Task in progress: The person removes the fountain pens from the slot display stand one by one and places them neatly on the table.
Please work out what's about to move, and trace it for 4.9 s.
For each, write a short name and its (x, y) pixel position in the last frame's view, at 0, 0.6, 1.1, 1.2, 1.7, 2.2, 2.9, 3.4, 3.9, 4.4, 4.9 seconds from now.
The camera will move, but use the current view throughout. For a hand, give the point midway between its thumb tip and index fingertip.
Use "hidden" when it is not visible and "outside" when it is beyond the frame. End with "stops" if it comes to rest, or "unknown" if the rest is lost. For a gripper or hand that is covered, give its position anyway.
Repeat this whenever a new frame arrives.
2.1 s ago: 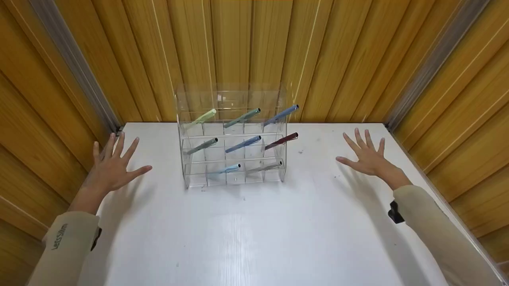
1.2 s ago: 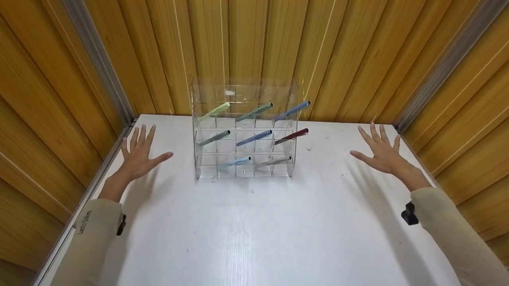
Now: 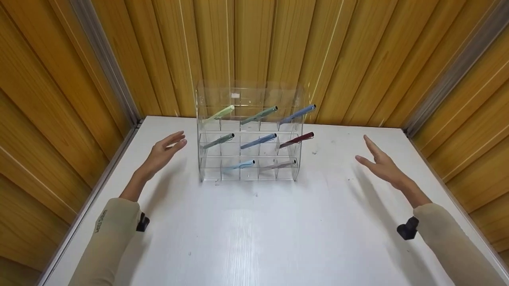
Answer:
gray fountain pen: (279, 165) (279, 165) (279, 165) (279, 165) (279, 165) (279, 165) (278, 165) (284, 162) (299, 158) (311, 161) (324, 166)
left hand: (188, 138) (195, 144) (202, 145) (202, 145) (203, 141) (205, 137) stops
right hand: (365, 148) (343, 158) (322, 169) (318, 170) (307, 167) (296, 166) (288, 167) (296, 162) (310, 155) (319, 154) (329, 158)

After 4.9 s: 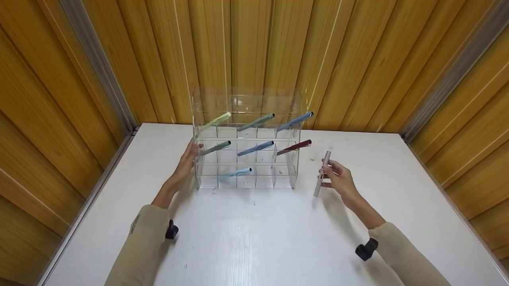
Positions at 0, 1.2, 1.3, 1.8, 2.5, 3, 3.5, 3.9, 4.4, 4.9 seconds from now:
gray fountain pen: (322, 173) (319, 189) stops
right hand: (328, 165) (321, 183) (321, 183) (318, 181) (321, 180) (314, 182) (274, 180) (255, 170) (243, 174) (247, 173)

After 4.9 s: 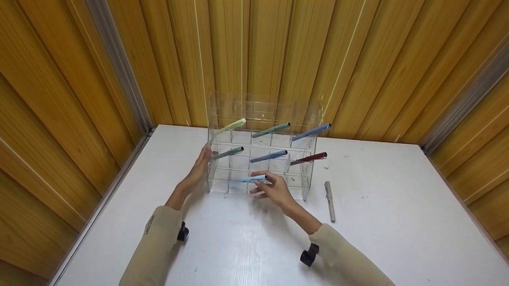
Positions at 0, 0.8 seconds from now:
light blue fountain pen: (249, 180) (268, 180)
right hand: (258, 181) (283, 173)

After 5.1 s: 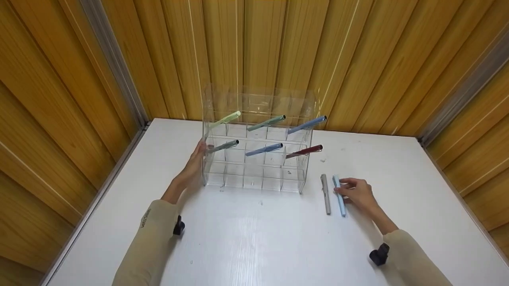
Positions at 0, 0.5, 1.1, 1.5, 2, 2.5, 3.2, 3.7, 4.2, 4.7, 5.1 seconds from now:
dark red fountain pen: (305, 152) (305, 152) (305, 152) (305, 152) (305, 152) (305, 152) (304, 151) (311, 149) (327, 146) (342, 153) (351, 161)
right hand: (342, 188) (342, 188) (346, 185) (341, 177) (329, 165) (316, 158) (311, 154) (320, 151) (338, 147) (352, 150) (361, 157)

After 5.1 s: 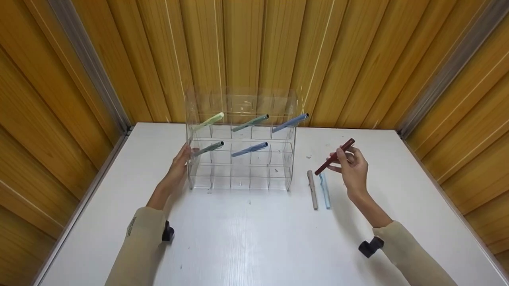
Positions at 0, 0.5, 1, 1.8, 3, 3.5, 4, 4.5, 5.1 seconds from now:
dark red fountain pen: (335, 156) (344, 168) (349, 180) (347, 186) (338, 190) stops
right hand: (343, 152) (349, 159) (350, 170) (346, 177) (339, 181) (338, 181) (341, 177) (322, 168) (289, 155)

